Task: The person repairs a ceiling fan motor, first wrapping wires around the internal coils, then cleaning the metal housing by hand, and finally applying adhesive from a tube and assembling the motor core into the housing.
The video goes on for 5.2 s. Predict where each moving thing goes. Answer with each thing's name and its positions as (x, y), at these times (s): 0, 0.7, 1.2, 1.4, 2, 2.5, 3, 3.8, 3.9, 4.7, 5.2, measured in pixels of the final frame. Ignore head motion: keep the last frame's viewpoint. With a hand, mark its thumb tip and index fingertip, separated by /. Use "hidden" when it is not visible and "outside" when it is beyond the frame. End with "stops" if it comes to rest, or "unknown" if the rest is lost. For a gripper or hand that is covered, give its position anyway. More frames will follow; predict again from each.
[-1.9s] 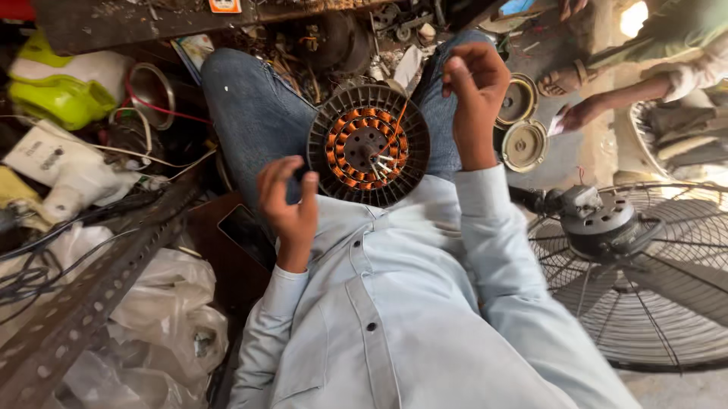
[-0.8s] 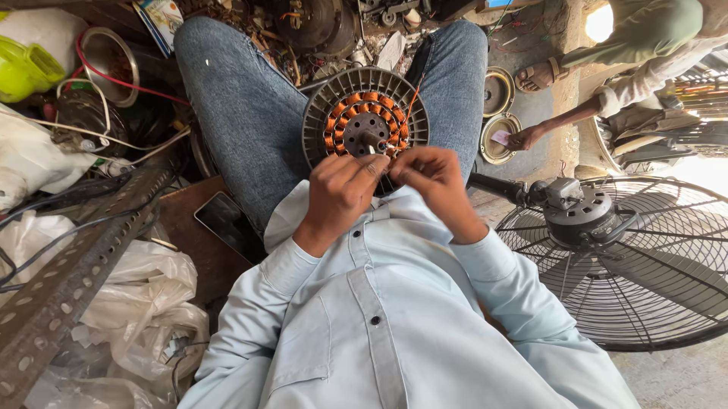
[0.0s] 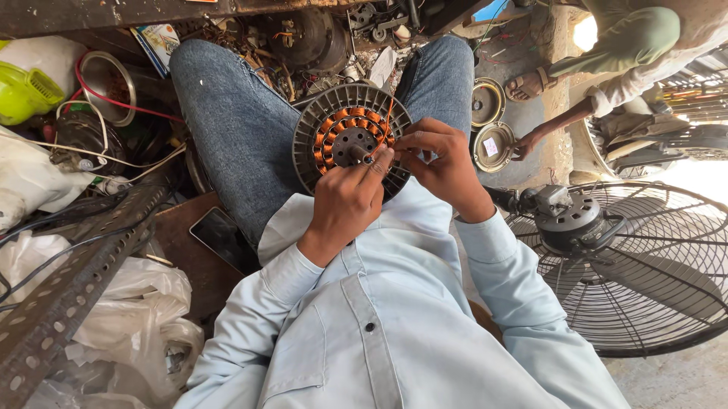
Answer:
left hand: (377, 175)/(389, 146) (376, 169)/(379, 157) (381, 165)/(376, 162) (379, 164)/(376, 165) (378, 167)/(372, 170) (373, 167)/(374, 163) (371, 169)/(376, 162) (374, 169)/(377, 163) (375, 171)/(374, 166) (374, 172)/(373, 172) (378, 173)/(369, 177)
right hand: (397, 155)/(396, 147) (385, 171)/(384, 159) (401, 170)/(404, 157) (397, 165)/(394, 157) (395, 164)/(392, 160) (405, 154)/(399, 141) (398, 167)/(391, 160) (402, 170)/(402, 164) (400, 166)/(402, 165) (393, 172)/(392, 167) (393, 163)/(396, 175)

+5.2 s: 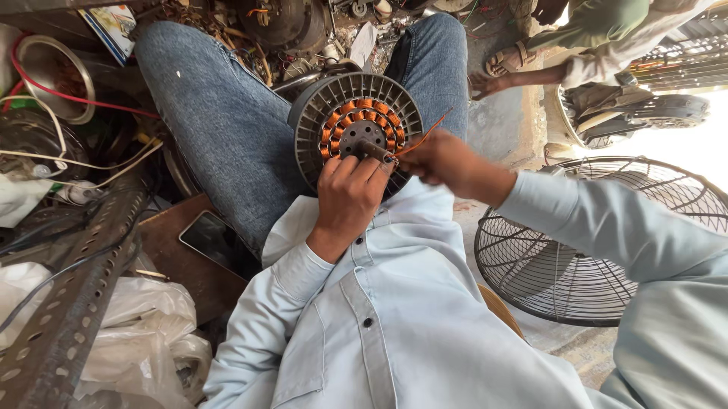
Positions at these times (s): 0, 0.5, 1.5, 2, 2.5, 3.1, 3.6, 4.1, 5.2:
left hand: (390, 166)/(381, 170) (387, 165)/(381, 171) (393, 168)/(398, 154) (391, 163)/(405, 140) (388, 160)/(407, 137) (392, 154)/(414, 127) (391, 165)/(396, 152) (393, 165)/(397, 151) (379, 130)/(370, 117)
right hand: (399, 153)/(402, 164) (403, 155)/(401, 161) (411, 166)/(405, 155) (412, 155)/(406, 156) (407, 151)/(411, 146) (405, 150)/(412, 148) (405, 154)/(404, 152) (405, 158)/(408, 153) (450, 74)/(447, 58)

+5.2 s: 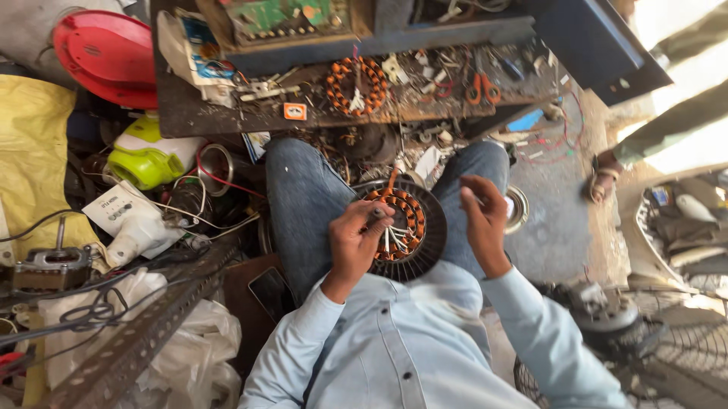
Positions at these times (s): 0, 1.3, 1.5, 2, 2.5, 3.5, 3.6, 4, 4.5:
copper-wound fan stator with shaft: (390, 224) (180, 107) (166, 93) stops
cream round motor housing cover: (514, 209) (514, 209) (514, 209) (514, 206) (508, 182) (480, 159) (501, 145) (507, 174) (513, 207)
left hand: (393, 218)/(388, 209) (233, 89)/(229, 88) (237, 97)/(231, 96) unknown
right hand: (464, 190)/(464, 178) (545, 221)/(530, 222) (555, 214)/(532, 218) (514, 212)/(514, 222) (517, 179)/(506, 182) (499, 162)/(502, 165) (508, 146)/(508, 149) (516, 178)/(517, 182) (509, 226)/(518, 226)

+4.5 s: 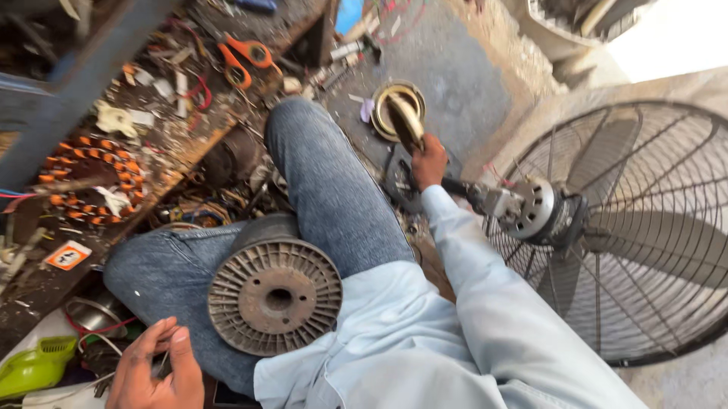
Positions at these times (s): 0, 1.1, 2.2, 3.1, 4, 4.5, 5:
cream round motor housing cover: (404, 122) (373, 104) (218, 346) outside outside outside outside
dirty gray-brown rag: hidden hidden (135, 303) outside outside (132, 369) outside
left hand: (180, 330)/(168, 329) (187, 326)/(159, 316) (117, 312)/(99, 319) outside (160, 379)/(153, 371) outside/(135, 398) outside
right hand: (414, 144)/(420, 138) (420, 125)/(418, 129) (280, 232)/(270, 216) (10, 380)/(18, 375) outside (149, 365)/(117, 371) outside

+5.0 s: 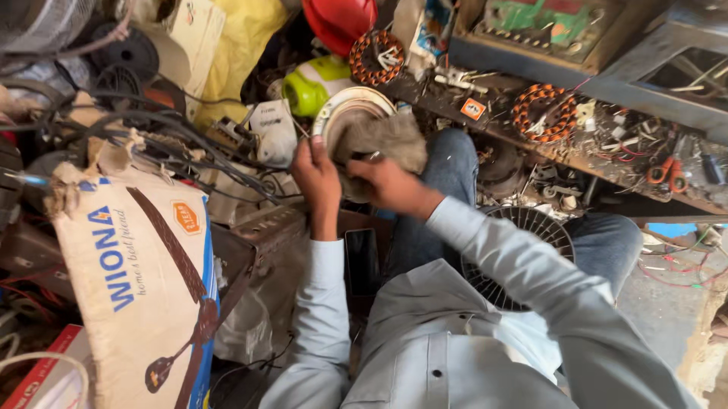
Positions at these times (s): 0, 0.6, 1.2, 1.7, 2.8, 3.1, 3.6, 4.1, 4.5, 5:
cream round motor housing cover: (355, 136) (336, 126) (346, 125) (333, 109) (332, 127) (336, 123) (351, 123) (342, 123) (343, 133) (325, 121)
dirty gray-brown rag: (384, 141) (379, 124) (385, 90) (385, 156) (370, 144) (362, 187) (345, 170) (382, 160) (402, 135) (383, 133)
left hand: (314, 137)/(319, 145) (311, 135)/(316, 142) (314, 129)/(315, 139) (310, 128)/(312, 144) (320, 142)/(318, 155) (318, 141)/(317, 144) (321, 137)/(320, 151) (323, 149)/(319, 161) (321, 144)/(320, 159) (326, 141)/(324, 150)
right hand: (363, 189)/(349, 172) (376, 157)/(367, 151) (356, 138)/(345, 120) (358, 157)/(354, 148) (372, 146)/(360, 128) (363, 170)/(362, 161) (339, 173)/(342, 146) (348, 181)/(344, 167) (367, 146)/(358, 128) (387, 135)/(377, 116)

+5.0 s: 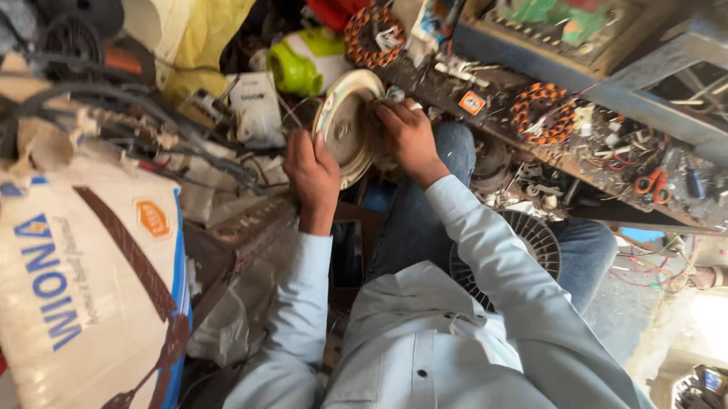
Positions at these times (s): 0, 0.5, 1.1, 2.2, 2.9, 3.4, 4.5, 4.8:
cream round motor housing cover: (348, 128) (360, 127) (355, 125) (349, 132) (339, 136) (331, 131) (330, 125) (327, 133)
dirty gray-brown rag: (381, 123) (360, 172) (405, 156) (396, 125) (378, 115) (382, 113) (363, 144) (341, 127)
left hand: (322, 132)/(318, 141) (320, 144)/(320, 139) (308, 142)/(306, 142) (305, 152)/(325, 141) (286, 153)/(303, 136) (276, 150)/(291, 131) (305, 154)/(320, 143) (302, 162)/(321, 145)
right hand: (385, 125)/(376, 104) (352, 123)/(346, 116) (393, 126)/(402, 111) (344, 156)/(337, 142) (364, 140)/(364, 125) (369, 112)/(369, 102) (343, 169)/(336, 161) (327, 161)/(317, 149)

